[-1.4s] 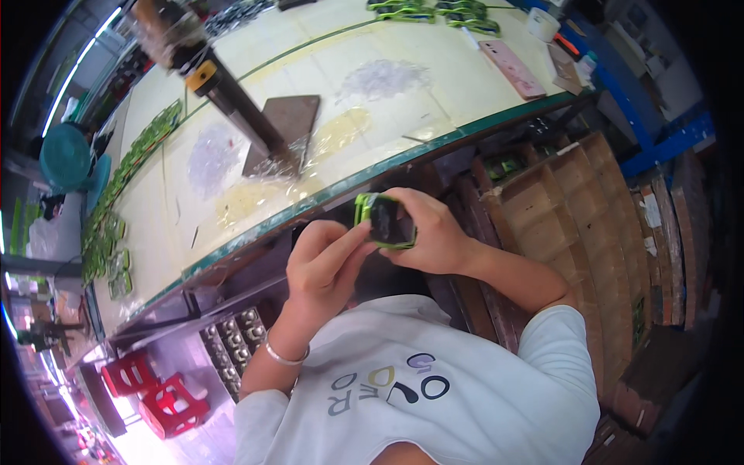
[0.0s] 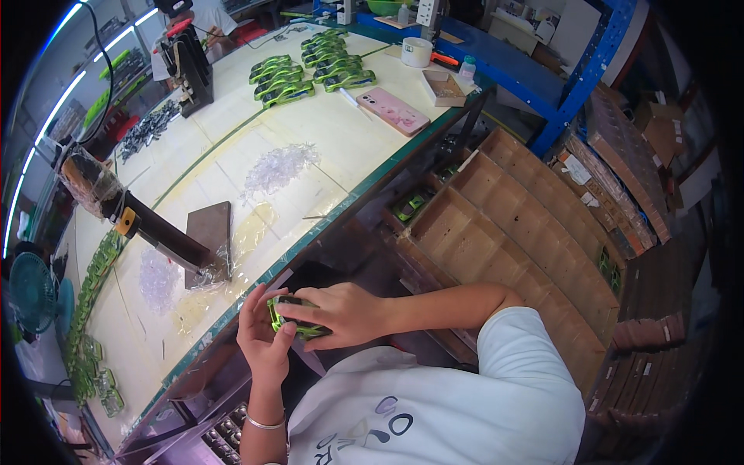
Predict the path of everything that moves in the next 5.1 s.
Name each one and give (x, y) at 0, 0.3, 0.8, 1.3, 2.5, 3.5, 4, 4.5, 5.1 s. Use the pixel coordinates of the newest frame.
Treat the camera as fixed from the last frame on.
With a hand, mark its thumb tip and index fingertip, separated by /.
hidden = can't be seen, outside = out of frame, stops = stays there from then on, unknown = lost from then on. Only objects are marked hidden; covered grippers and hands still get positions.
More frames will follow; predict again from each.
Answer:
green toy car body shell: (298, 317) (298, 321) (320, 323) (246, 291) (237, 287) (234, 290) (245, 286) (238, 278) (229, 281)
left hand: (293, 323)/(267, 286) (297, 334)/(275, 295) (286, 339)/(285, 294) (225, 319)/(227, 268) (209, 311)/(220, 263) (212, 312)/(210, 270) (248, 340)/(210, 287) (248, 353)/(201, 284) (244, 359)/(199, 287)
right hand: (312, 346)/(279, 306) (316, 353)/(278, 318) (317, 308)/(293, 279) (239, 254)/(220, 273) (230, 246)/(209, 269) (227, 256)/(211, 265) (239, 248)/(224, 285) (237, 235)/(210, 276) (231, 254)/(213, 277)

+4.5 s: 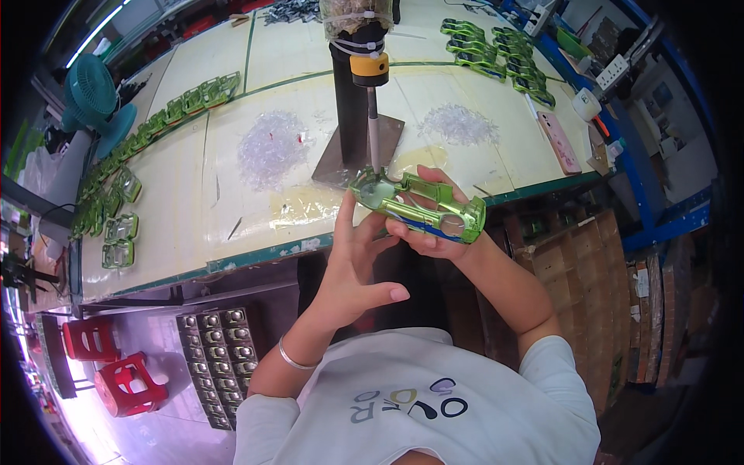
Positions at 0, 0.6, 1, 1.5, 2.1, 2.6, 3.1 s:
green toy car body shell: (418, 206) (419, 205) (419, 201) (412, 245) (419, 277) (418, 285) (517, 112)
left hand: (413, 292)/(356, 185) (417, 298)/(354, 187) (420, 287)/(356, 181) (402, 294)/(364, 217) (406, 306)/(395, 249) (395, 305)/(388, 263) (242, 225)/(237, 219)
right hand: (423, 161)/(376, 184) (423, 178)/(396, 189) (425, 165)/(396, 186) (419, 209)/(382, 230) (422, 308)/(424, 249) (435, 309)/(424, 265) (510, 131)/(518, 109)

